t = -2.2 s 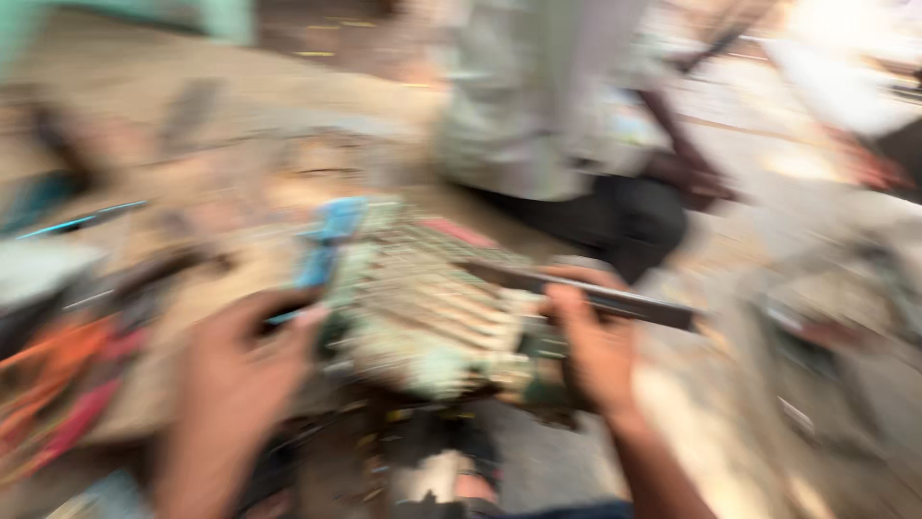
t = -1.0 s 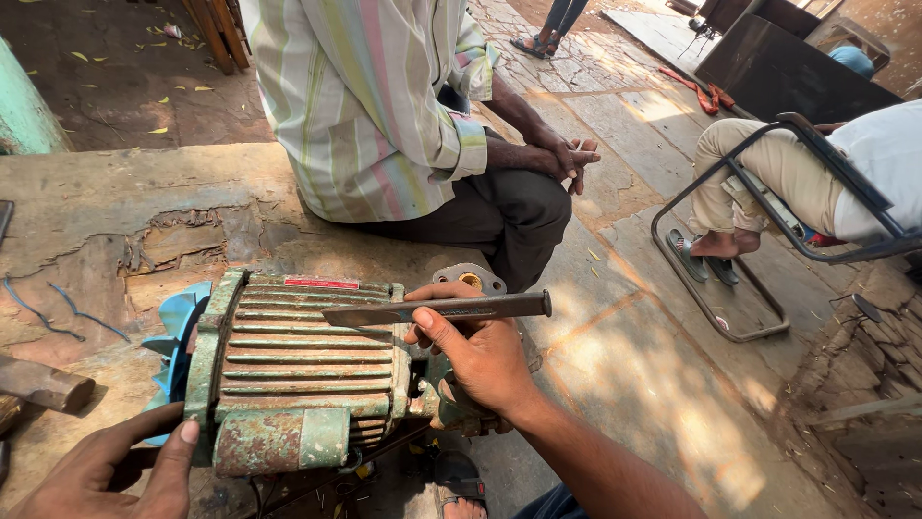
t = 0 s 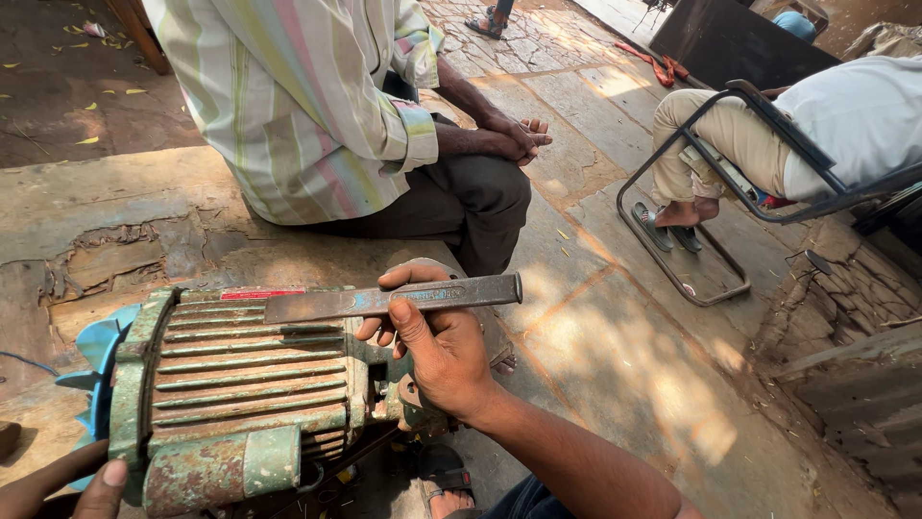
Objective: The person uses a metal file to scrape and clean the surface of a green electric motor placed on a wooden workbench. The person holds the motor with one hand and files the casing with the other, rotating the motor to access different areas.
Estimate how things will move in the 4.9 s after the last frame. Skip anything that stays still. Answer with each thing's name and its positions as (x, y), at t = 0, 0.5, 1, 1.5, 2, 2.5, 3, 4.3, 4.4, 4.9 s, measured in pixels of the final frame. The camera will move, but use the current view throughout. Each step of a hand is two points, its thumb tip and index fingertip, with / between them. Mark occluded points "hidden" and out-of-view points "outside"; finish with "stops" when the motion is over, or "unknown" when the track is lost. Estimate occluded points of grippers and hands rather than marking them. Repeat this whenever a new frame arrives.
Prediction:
flat metal chisel-like file: (393, 298) (401, 298) (407, 302) (416, 308) (421, 308) (415, 312) (418, 330) (415, 319) (409, 317) (416, 326)
green electric pump motor: (255, 383) (260, 384) (263, 385) (265, 379) (263, 383) (259, 384) (256, 381) (261, 384) (261, 386) (274, 382)
left hand: (119, 460)/(99, 449) (124, 459)/(100, 447) (145, 455)/(106, 437) (142, 454)/(108, 433) (145, 456)/(107, 436) (138, 452)/(104, 430) (132, 448)/(92, 437) (145, 455)/(112, 430) (146, 455)/(113, 430) (159, 450)/(126, 430)
right hand: (399, 305)/(386, 284) (403, 304)/(391, 286) (407, 306)/(393, 293) (409, 314)/(399, 304) (408, 317)/(398, 305) (403, 317)/(393, 305) (416, 343)/(396, 321) (386, 331)/(382, 327) (380, 329)/(376, 327) (395, 336)/(389, 331)

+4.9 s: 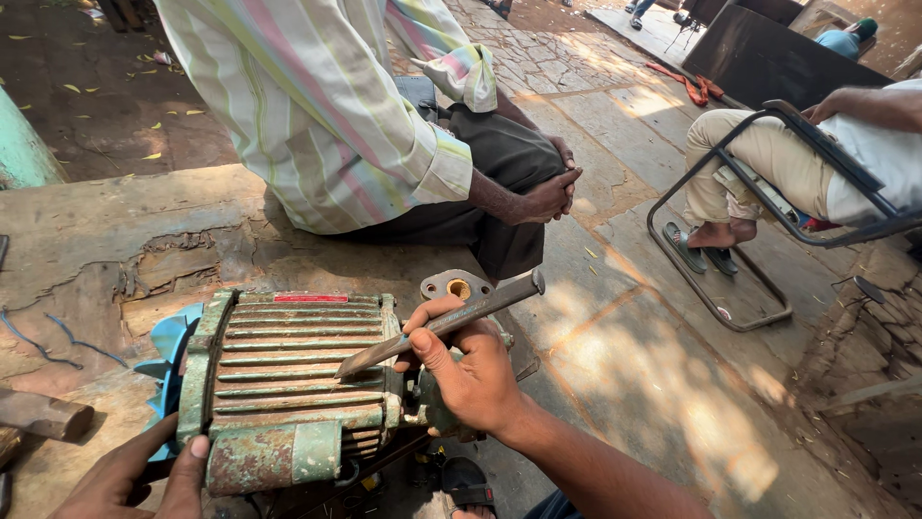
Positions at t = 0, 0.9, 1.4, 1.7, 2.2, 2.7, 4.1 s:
flat metal chisel-like file: (439, 326) (474, 439) (444, 393) (448, 384) (425, 388) (384, 402) (344, 378)
green electric pump motor: (303, 381) (307, 379) (298, 378) (299, 378) (294, 377) (282, 367) (273, 379)
left hand: (198, 439)/(169, 420) (218, 413)/(183, 378) (208, 422)/(179, 376) (210, 423)/(180, 378) (197, 434)/(180, 382) (207, 443)/(179, 381) (154, 443)/(174, 417)
right hand: (420, 334)/(414, 330) (435, 463)/(430, 411) (407, 414)/(408, 387) (403, 410)/(403, 380) (389, 406)/(394, 381) (349, 417)/(366, 395) (306, 397)/(314, 358)

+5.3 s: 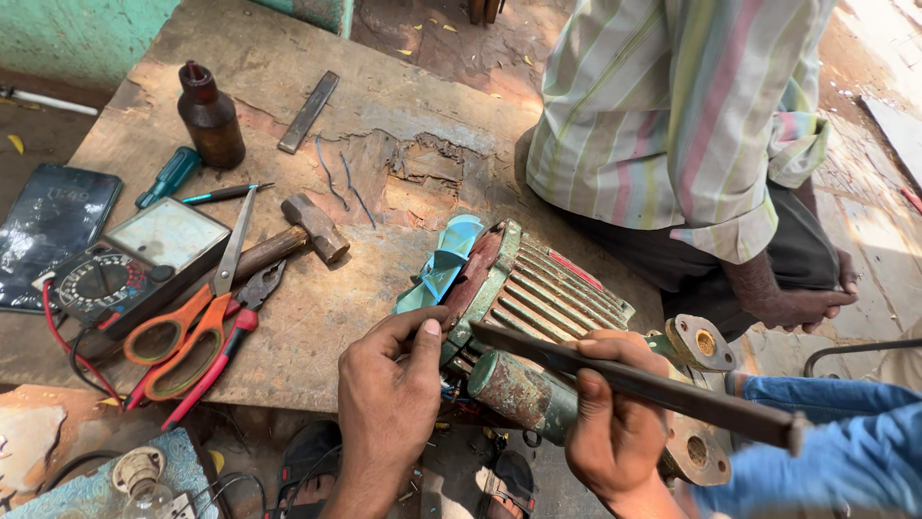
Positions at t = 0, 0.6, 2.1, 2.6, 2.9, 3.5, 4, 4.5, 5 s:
flat metal chisel-like file: (631, 379) (626, 382) (577, 379) (628, 389) (624, 388) (624, 391) (613, 387) (608, 384) (605, 384)
left hand: (432, 324)/(438, 314) (433, 328)/(437, 309) (432, 335)/(428, 316) (450, 340)/(468, 313) (444, 344)/(463, 313) (440, 345)/(464, 314) (440, 343)/(462, 318) stops
right hand: (587, 370)/(597, 344) (578, 371)/(583, 347) (546, 370)/(549, 348) (582, 376)/(598, 353) (578, 372)/(594, 348) (577, 379)/(595, 352) (574, 380)/(593, 352) (562, 376)/(580, 350) (560, 374)/(576, 349)

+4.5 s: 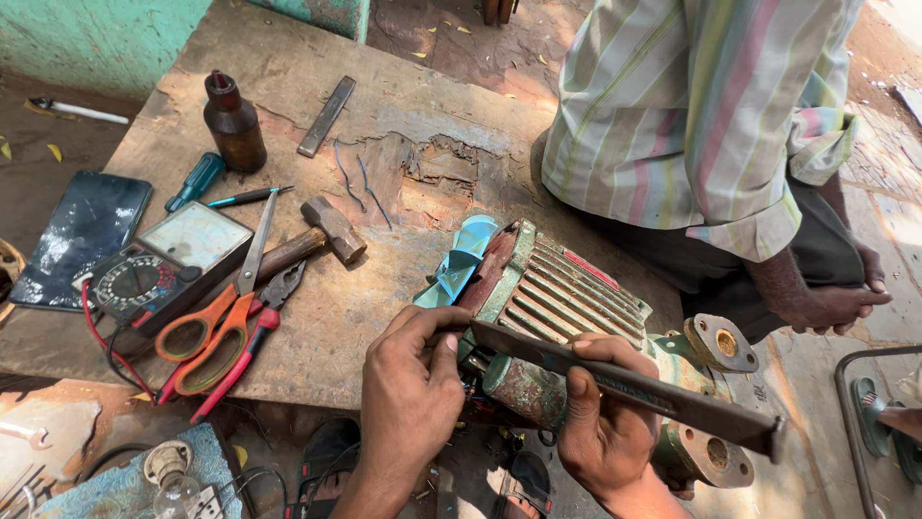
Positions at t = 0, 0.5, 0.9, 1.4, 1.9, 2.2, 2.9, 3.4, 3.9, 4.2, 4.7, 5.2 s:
flat metal chisel-like file: (619, 382) (617, 382) (620, 388) (607, 383) (653, 362) (661, 304) (673, 312) (674, 314) (667, 319) (670, 321) (672, 330) (665, 333)
left hand: (450, 342)/(469, 314) (453, 339)/(468, 316) (452, 341)/(468, 314) (451, 339)/(461, 317) (458, 339)/(469, 316) (465, 337)/(472, 318) stops
right hand: (573, 374)/(591, 348) (571, 372)/(587, 347) (578, 378)/(596, 348) (563, 379)/(579, 351) (625, 356)/(632, 332) (645, 301)/(645, 284) (645, 320)/(650, 287) (645, 318)/(644, 287) (651, 329)/(655, 298) (652, 323)/(656, 297) (658, 341)/(662, 312) (646, 339)/(648, 306)

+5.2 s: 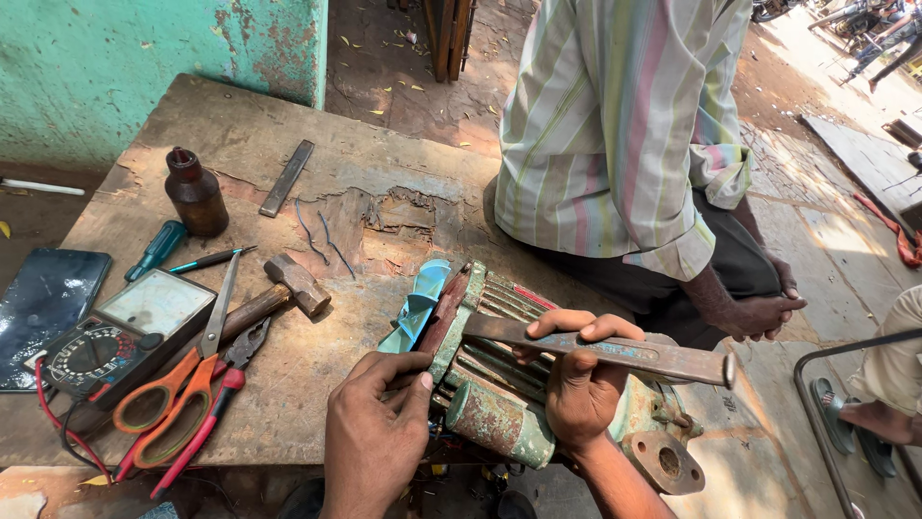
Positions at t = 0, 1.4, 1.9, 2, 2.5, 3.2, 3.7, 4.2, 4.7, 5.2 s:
flat metal chisel-like file: (598, 349) (609, 348) (583, 340) (597, 343) (604, 342) (585, 218) (576, 237) (571, 234) stops
right hand: (580, 356)/(582, 326) (603, 357)/(603, 328) (571, 347)/(578, 325) (583, 348)/(589, 324) (595, 344)/(597, 323) (601, 203)/(584, 196) (588, 222)/(574, 216) (580, 220)/(569, 216) stops

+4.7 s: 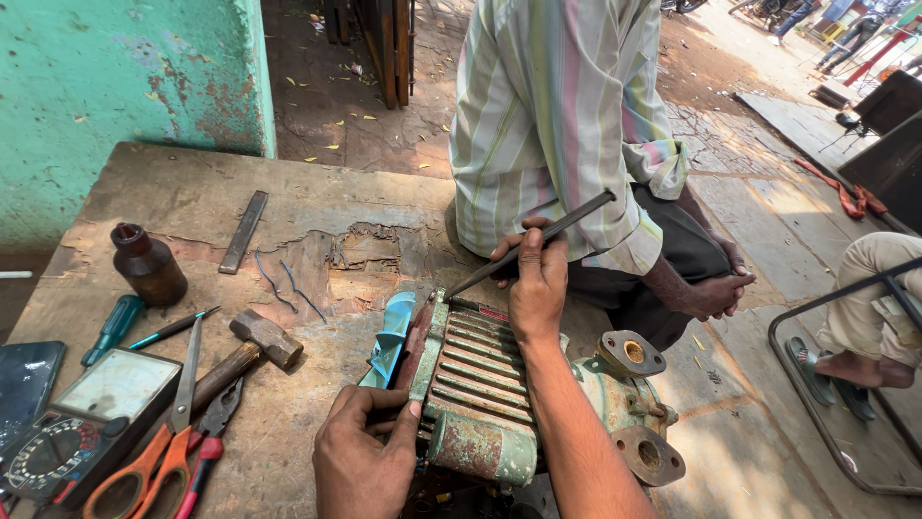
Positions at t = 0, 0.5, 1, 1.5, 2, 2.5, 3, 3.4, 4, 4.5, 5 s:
right hand: (539, 229)/(525, 225) (536, 230)/(521, 224) (539, 230)/(524, 226) (540, 228)/(526, 221) (536, 228)/(522, 222) (533, 229)/(522, 222) (533, 232)/(521, 224) (533, 230)/(522, 223) (528, 239)/(519, 227) (522, 238)/(511, 228) (521, 239)/(510, 227)

